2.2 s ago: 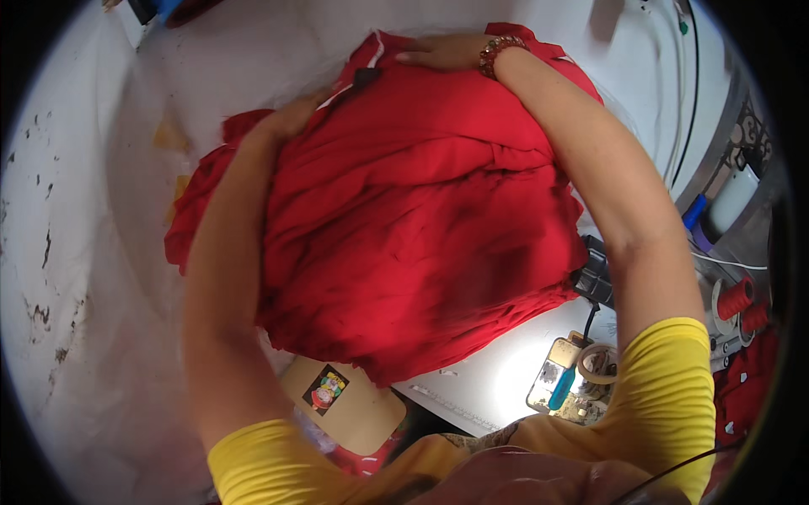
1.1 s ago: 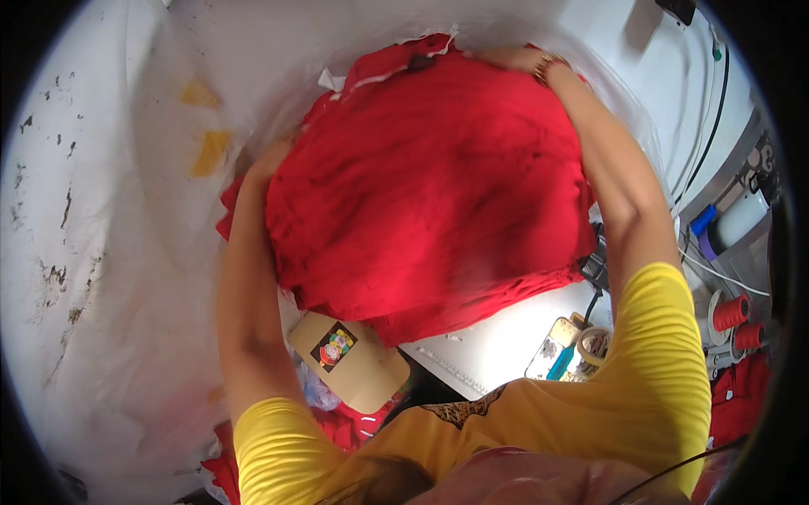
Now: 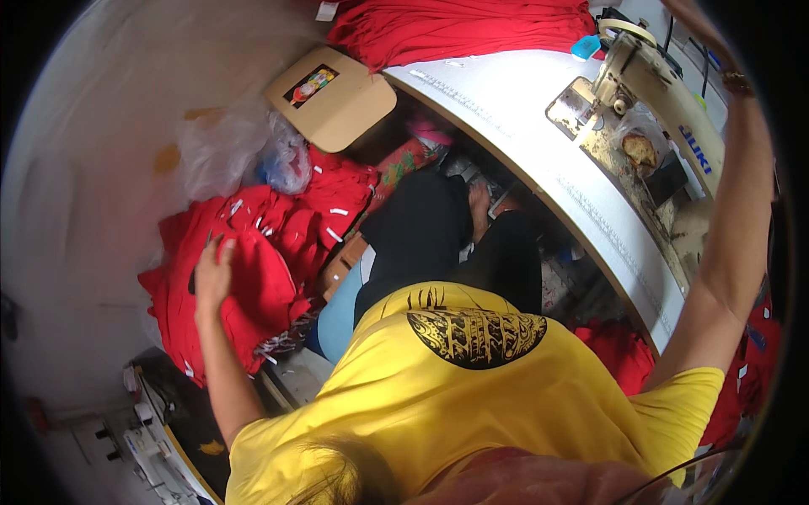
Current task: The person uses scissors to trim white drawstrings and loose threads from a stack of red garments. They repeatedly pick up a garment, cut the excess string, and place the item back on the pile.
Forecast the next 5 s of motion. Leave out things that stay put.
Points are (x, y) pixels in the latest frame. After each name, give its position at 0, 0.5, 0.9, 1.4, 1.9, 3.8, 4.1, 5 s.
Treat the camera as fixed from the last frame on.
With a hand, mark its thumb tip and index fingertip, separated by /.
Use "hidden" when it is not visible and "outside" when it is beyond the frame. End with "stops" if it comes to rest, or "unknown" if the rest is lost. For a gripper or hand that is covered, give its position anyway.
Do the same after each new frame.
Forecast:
black-handled scissors: (196, 275) (196, 267) (214, 250) (250, 228) (213, 264) (361, 220) (372, 227) (354, 229)
red shirt with white neck tape: (240, 284) (240, 284) (240, 284) (240, 284) (240, 284) (392, 225) (393, 216) (379, 223)
left hand: (231, 243)/(220, 237) (205, 265)/(197, 252) (226, 251)/(212, 246) (261, 236)/(248, 239) (226, 250)/(226, 254) (390, 215)/(388, 211) (397, 227)/(400, 222) (384, 227)/(381, 220)
right hand: outside (657, 73)/(626, 49) (560, 162)/(545, 140) (446, 176)/(432, 162) (388, 201)/(377, 194) (409, 219)/(409, 215) (412, 233)/(411, 228) (404, 217)/(398, 208)

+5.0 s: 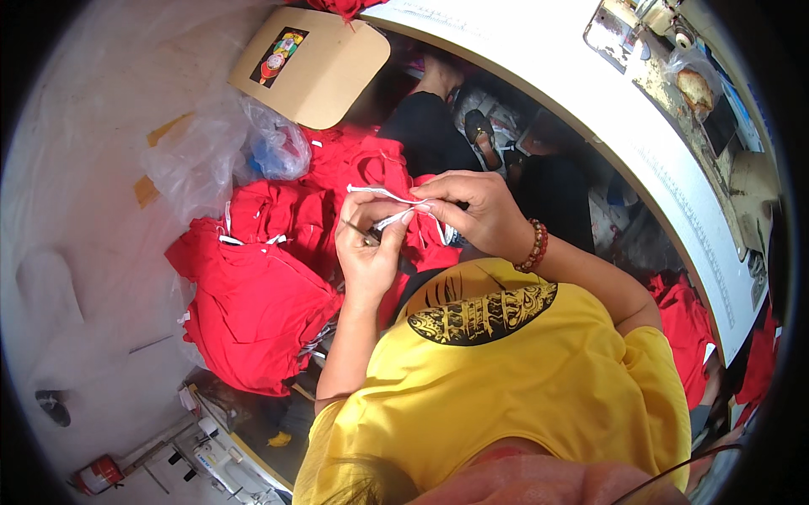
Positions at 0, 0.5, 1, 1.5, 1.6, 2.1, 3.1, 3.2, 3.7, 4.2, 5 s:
black-handled scissors: (369, 239) (364, 255) (359, 252) (346, 251) (374, 223) (373, 220) (405, 224) (410, 217) (392, 203) (396, 222) (416, 229)
red shirt with white neck tape: (398, 208) (403, 214) (412, 222) (430, 224) (434, 209) (431, 211) (412, 200) (407, 200) (427, 217) (429, 206) (402, 203)
left hand: (406, 215)/(400, 209) (410, 220)/(402, 216) (400, 214)/(387, 218) (421, 224)/(388, 228) (432, 209)/(405, 213) (430, 205)/(383, 182) (437, 201)/(431, 197) (440, 198)/(437, 196) (416, 195)/(386, 177) (393, 255)/(376, 239) (401, 270)/(393, 242)
right hand: (428, 204)/(418, 192) (427, 209)/(417, 200) (434, 221)/(426, 197) (501, 232)/(504, 214) (488, 211)/(488, 185) (451, 203)/(441, 198) (448, 217)/(437, 183) (451, 215)/(436, 181) (465, 175)/(459, 173) (474, 165)/(466, 166) (460, 183)/(454, 182)

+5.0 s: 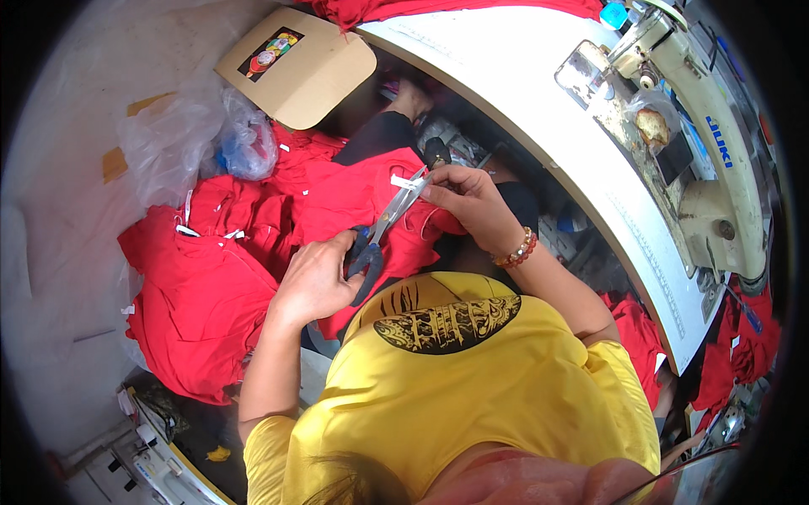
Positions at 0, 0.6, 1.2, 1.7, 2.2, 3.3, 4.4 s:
black-handled scissors: (377, 235) (362, 227) (99, 258) hidden (182, 225) (214, 200) (213, 195)
red shirt with white neck tape: (367, 208) (387, 212) (326, 191) (272, 51) (384, 214) stops
left hand: (359, 273)/(353, 246) (401, 264)/(377, 233) (173, 264)/(140, 202) (31, 332)/(26, 300) (215, 234)/(203, 224) (257, 217)/(243, 205) (259, 215)/(245, 200)
right hand: (425, 192)/(420, 191) (428, 177)/(421, 177) (447, 111)/(456, 83) unknown

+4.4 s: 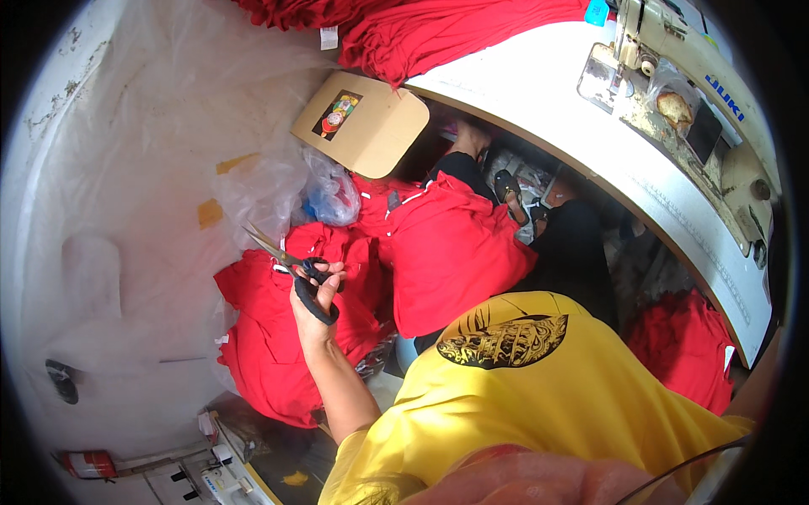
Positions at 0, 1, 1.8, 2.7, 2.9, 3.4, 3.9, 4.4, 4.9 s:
black-handled scissors: (293, 264) (271, 308) (287, 295) (150, 265) (199, 169) (331, 233) (379, 209) (394, 212) (376, 269)
red shirt with white neck tape: (276, 341) (276, 341) (266, 351) (259, 330) (332, 280) (429, 261) (437, 250) (445, 251) (442, 244)
left hand: (336, 278)/(322, 266) (293, 313)/(281, 315) (300, 303)/(291, 305) (195, 269)/(174, 249) (283, 190)/(251, 174) (378, 234)/(355, 228) (425, 221)/(407, 214) (440, 224)/(422, 215) (426, 294)/(402, 276)
right hand: (484, 195)/(476, 183) (459, 198)/(453, 187) (299, 230)/(290, 226) (282, 278)/(262, 266) (407, 148)/(402, 160) (443, 214)/(440, 203) (455, 215)/(450, 210) (454, 222)/(450, 219) (500, 219)/(502, 221)

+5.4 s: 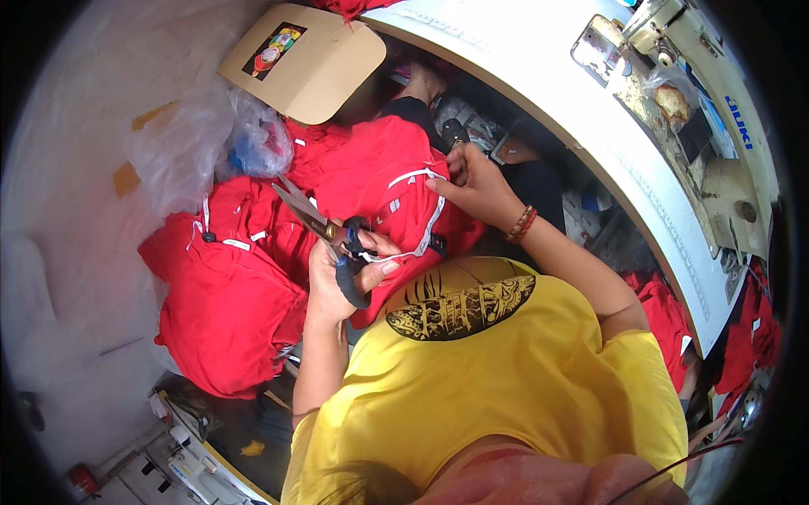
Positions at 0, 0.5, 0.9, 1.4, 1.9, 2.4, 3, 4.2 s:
black-handled scissors: (335, 236) (332, 192) (332, 196) (321, 209) (330, 234) (343, 252) (298, 212) (377, 235)
left hand: (393, 268)/(367, 245) (394, 217)/(364, 202) (393, 208)/(365, 196) (387, 208)/(354, 197) (389, 212)/(357, 209) (391, 216)/(356, 217) (369, 195)/(337, 194) (365, 282)/(356, 263)
right hand: (433, 182)/(447, 171) (421, 160)/(416, 155) (410, 194)/(400, 181) (409, 207)/(392, 196) (419, 213)/(397, 192) (423, 210)/(395, 192) (445, 220)/(426, 196) (422, 169)/(415, 171)

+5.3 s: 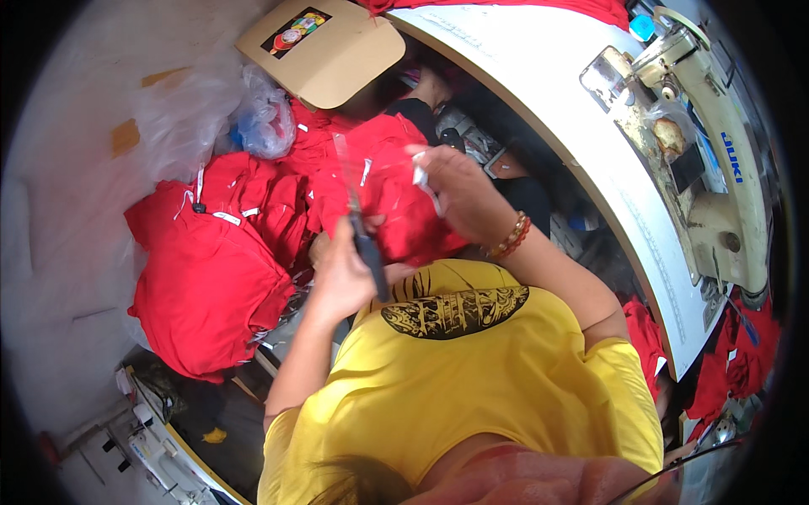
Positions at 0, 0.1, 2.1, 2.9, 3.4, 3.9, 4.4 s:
black-handled scissors: (358, 225) (374, 215) (76, 390) (300, 205) (315, 189) (327, 191) (334, 194)
red shirt with white neck tape: (386, 196) (376, 193) (466, 161) (396, 186) stops
left hand: (395, 252)/(368, 225) (402, 240)/(377, 213) (101, 370)/(91, 295) (332, 207)/(323, 190) (346, 198)/(336, 184) (356, 206)/(342, 187) (362, 210)/(348, 190)
right hand: (419, 164)/(407, 163) (398, 195)/(381, 186) (730, 213)/(766, 208) (589, 142)/(587, 132) (646, 105)/(648, 94) (642, 101)/(647, 91) (648, 106)/(647, 91)

